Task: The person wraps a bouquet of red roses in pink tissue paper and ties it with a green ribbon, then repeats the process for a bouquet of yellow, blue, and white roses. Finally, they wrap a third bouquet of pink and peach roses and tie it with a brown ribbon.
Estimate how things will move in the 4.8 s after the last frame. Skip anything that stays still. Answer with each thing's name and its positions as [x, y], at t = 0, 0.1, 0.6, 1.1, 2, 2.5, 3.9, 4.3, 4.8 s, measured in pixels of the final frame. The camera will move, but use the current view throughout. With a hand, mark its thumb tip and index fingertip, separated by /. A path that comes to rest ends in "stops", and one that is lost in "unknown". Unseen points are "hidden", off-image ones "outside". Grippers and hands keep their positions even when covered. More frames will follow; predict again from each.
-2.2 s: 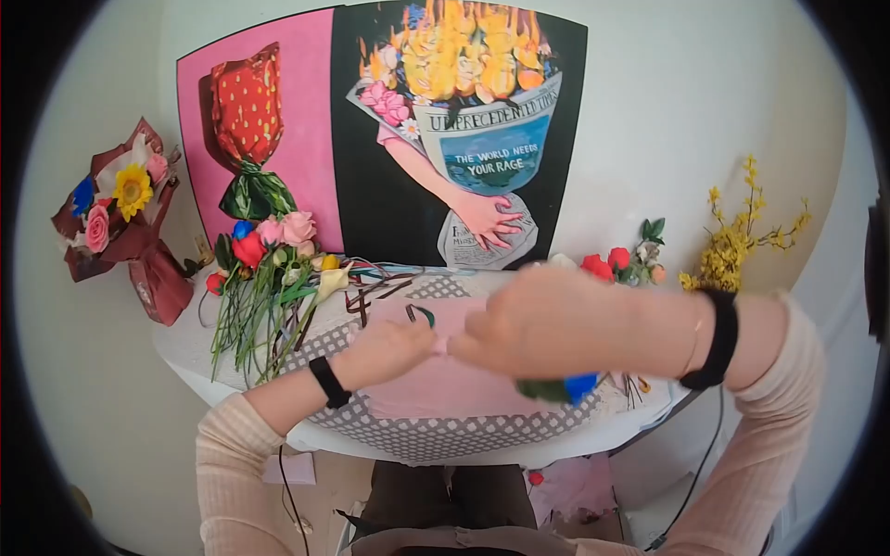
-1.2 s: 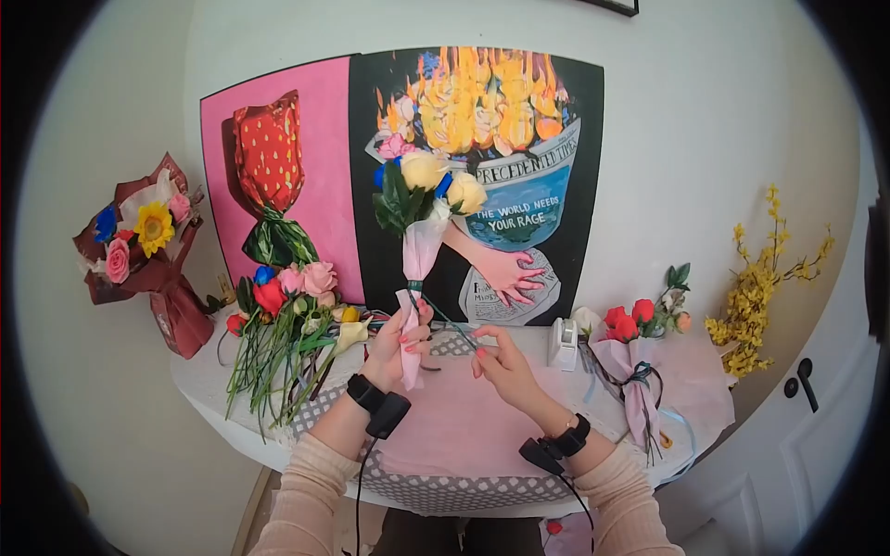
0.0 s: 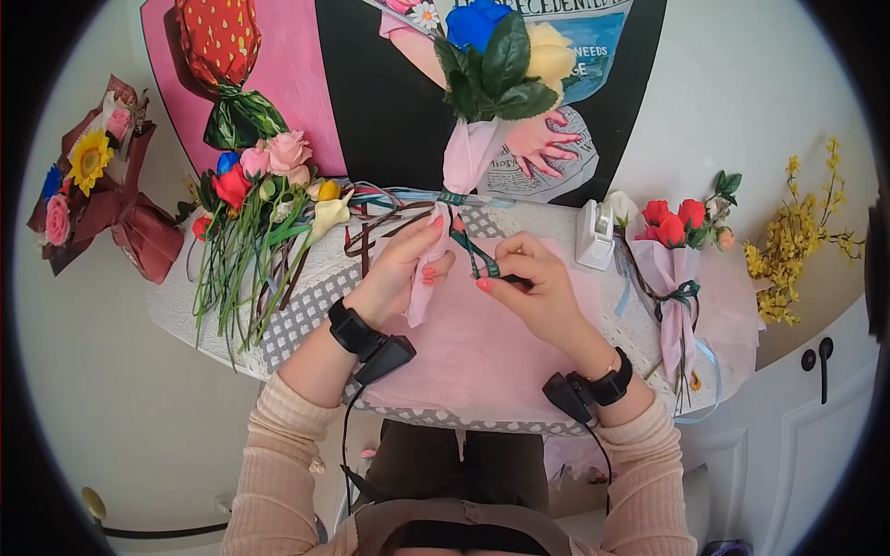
blue and cream rose bouquet in pink wrap: [473, 139] [470, 137] [467, 136] [512, 168] [520, 174] [507, 159] [557, 201] [578, 250] [535, 341]
green printed ribbon: [464, 234] [464, 235] [467, 234] [474, 243] [488, 242] [481, 244] [513, 279] [526, 345] [499, 421]
left hand: [436, 221]/[458, 230] [436, 222]/[458, 226] [431, 222]/[455, 224] [453, 248]/[481, 258] [469, 247]/[480, 262] [466, 243]/[483, 255] [481, 286]/[481, 252] [488, 353]/[508, 341] [466, 429]/[485, 416]
right hand: [485, 283]/[493, 276] [484, 287]/[489, 281] [518, 248]/[513, 249] [508, 262]/[497, 251] [497, 266]/[501, 247] [488, 277]/[488, 252] [528, 268]/[509, 277] [539, 329]/[514, 336] [504, 414]/[479, 410]

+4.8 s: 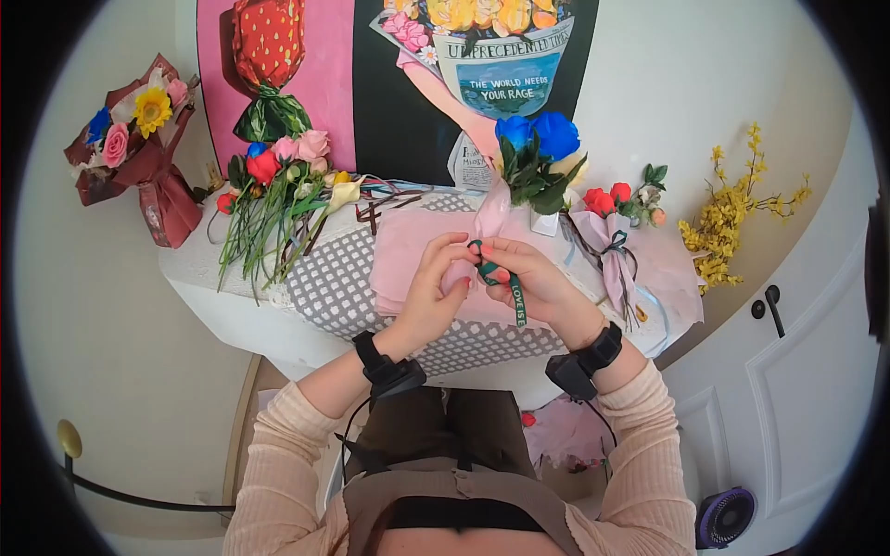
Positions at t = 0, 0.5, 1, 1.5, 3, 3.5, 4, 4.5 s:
blue and cream rose bouquet in pink wrap: [501, 203] [481, 217] [482, 236] [487, 244] [510, 239] [509, 241] [694, 180] [639, 246]
green printed ribbon: [485, 263] [469, 271] [467, 282] [464, 276] [483, 273] [488, 271] [683, 223] [639, 275]
left hand: [463, 286]/[476, 260] [455, 294]/[465, 268] [463, 299]/[461, 291] [442, 269]/[456, 276] [379, 231]/[379, 254] [482, 306]/[477, 268] [434, 306]/[439, 279] [407, 314]/[414, 300]
right hand: [488, 247]/[473, 251] [467, 260]/[458, 262] [466, 266]/[453, 269] [476, 272]/[464, 278] [528, 268]/[527, 274] [490, 260]/[487, 284] [686, 223]/[683, 221] [644, 265]/[649, 269]

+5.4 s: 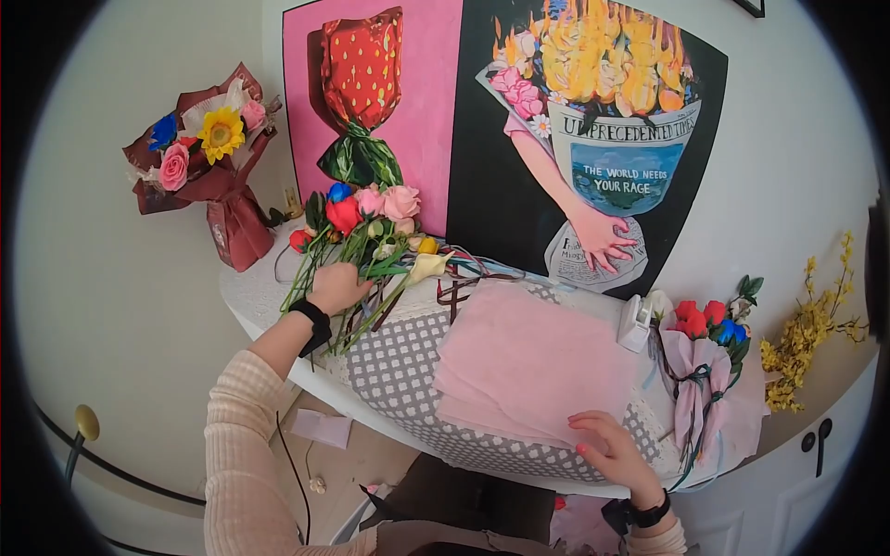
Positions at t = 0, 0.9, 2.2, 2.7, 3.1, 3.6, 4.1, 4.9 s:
bunch of pink, peach and yellow flowers: [387, 247] [392, 242] [430, 272] [406, 237] [439, 269] [432, 265] [401, 182] [569, 216]
left hand: [368, 287]/[350, 289] [355, 275]/[348, 266] [389, 318]/[377, 308] [367, 259]/[362, 256] [413, 293]/[396, 279] [403, 297]/[388, 291] [381, 225]/[386, 221] [542, 288]/[556, 296]
right hand: [579, 448]/[575, 426] [619, 438]/[621, 427] [632, 432]/[627, 428] [633, 432]/[628, 428] [633, 432]/[628, 430] [637, 433]/[632, 430] [639, 433]/[633, 430] [635, 239]/[657, 207]

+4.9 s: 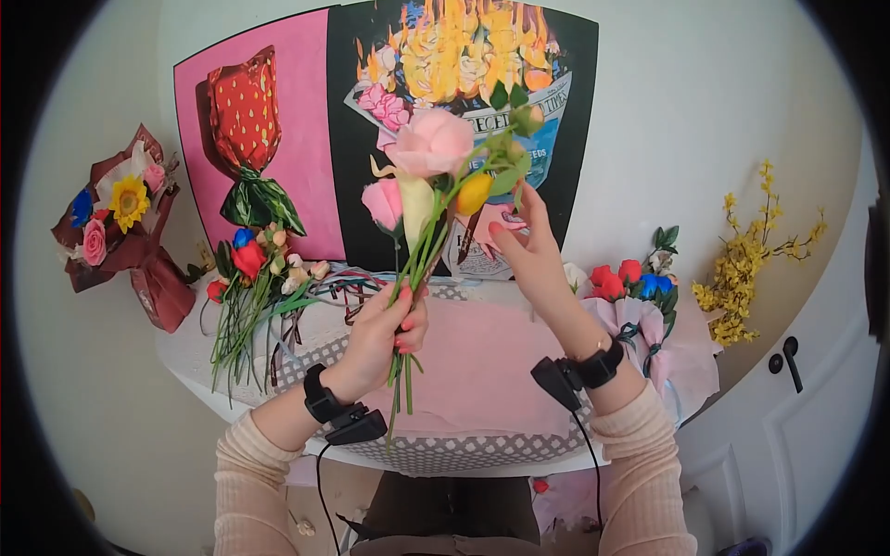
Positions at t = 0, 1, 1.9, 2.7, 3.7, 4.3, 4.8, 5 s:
bunch of pink, peach and yellow flowers: [431, 215] [187, 252] [321, 245] [455, 215] [533, 232] [545, 210] [536, 253] [542, 258]
thin brown ribbon: [467, 236] [379, 300] hidden hidden hidden hidden hidden hidden
left hand: [410, 289]/[426, 294] [209, 300]/[217, 296] [319, 325]/[329, 320] [438, 275]/[444, 275] [492, 333]/[486, 344] [456, 377]/[449, 403] [408, 350]/[398, 331] [392, 366]/[377, 344]
right hand: [499, 222]/[520, 185] [365, 194]/[358, 211] [369, 139]/[373, 117] [486, 251]/[490, 215] [478, 245]/[483, 248] [515, 206]/[516, 242] [511, 261]/[518, 284] [524, 265]/[530, 283]

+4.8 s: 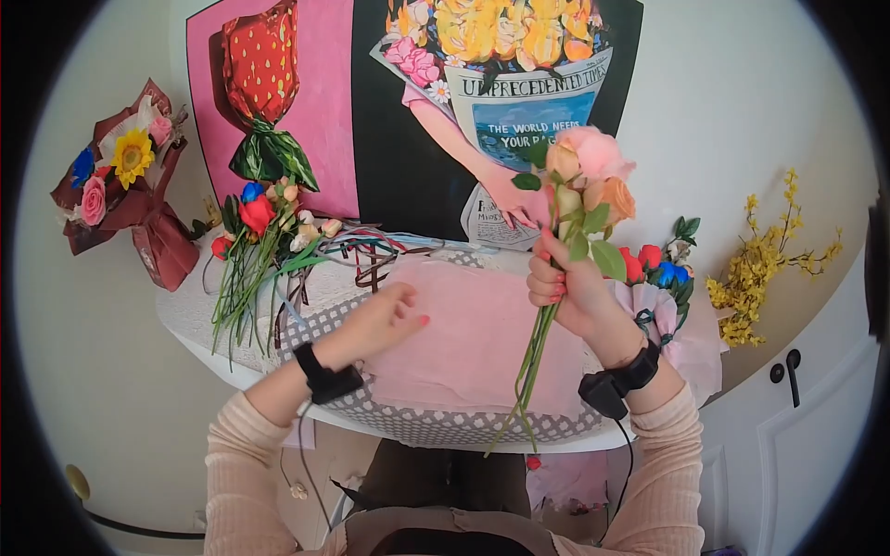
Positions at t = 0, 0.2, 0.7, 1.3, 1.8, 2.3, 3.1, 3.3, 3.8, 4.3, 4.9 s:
bunch of pink, peach and yellow flowers: [573, 227] [575, 233] [562, 246] [454, 280] [445, 289] [453, 292] [463, 275] [471, 255] [472, 191] [389, 131] [372, 142]
pink tissue paper sheet: [476, 336] [479, 334] [475, 336] [457, 342] [459, 341] [470, 340] [476, 331] [486, 333] [505, 267] [481, 185] [470, 178]
left hand: [424, 318]/[413, 297] [404, 333]/[389, 309] [415, 338]/[404, 304] [395, 322]/[387, 307] [393, 324]/[390, 335] [421, 314]/[438, 321] [469, 298]/[471, 305] [469, 284]/[483, 296] [481, 226]/[500, 232] [421, 147]/[431, 139] [416, 144]/[417, 139]
right hand: [546, 232]/[551, 258] [556, 238]/[560, 258] [535, 253]/[541, 270] [436, 299]/[443, 297] [455, 329]/[457, 304] [471, 337]/[478, 327] [475, 322]/[472, 314] [474, 316]/[477, 306] [486, 268]/[491, 242] [572, 202]/[611, 169] [477, 239]/[489, 240]

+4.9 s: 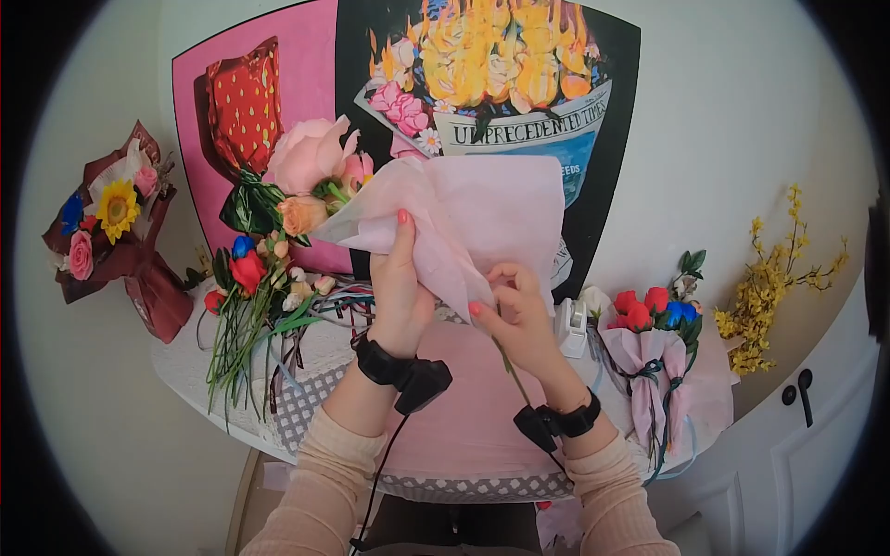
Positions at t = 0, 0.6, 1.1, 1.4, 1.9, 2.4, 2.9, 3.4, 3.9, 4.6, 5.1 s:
bunch of pink, peach and yellow flowers: [355, 211] [362, 185] [406, 200] [414, 211] [466, 226] [472, 245] [389, 214] [408, 192] [479, 156] [479, 165] [464, 186]
pink tissue paper sheet: [466, 234] [469, 239] [511, 284] [513, 290] [522, 319] [498, 346] [438, 345] [460, 288] [488, 271] [497, 251] [482, 267]
left hand: [402, 212]/[404, 205] [384, 216]/[401, 202] [440, 244]/[448, 212] [444, 267]/[452, 235] [485, 300]/[494, 259] [467, 290]/[468, 267] [418, 245]/[479, 222] [430, 232]/[453, 212] [438, 233]/[439, 236] [476, 253]/[474, 235] [496, 288]/[490, 243]
right hand: [474, 314]/[487, 314] [569, 272]/[581, 239] [635, 352]/[597, 312] [619, 315]/[560, 277] [573, 325]/[576, 256] [494, 379]/[500, 320] [455, 377]/[486, 274] [478, 315]/[490, 279] [498, 308]/[489, 286] [474, 308]/[506, 259] [454, 359]/[449, 307]

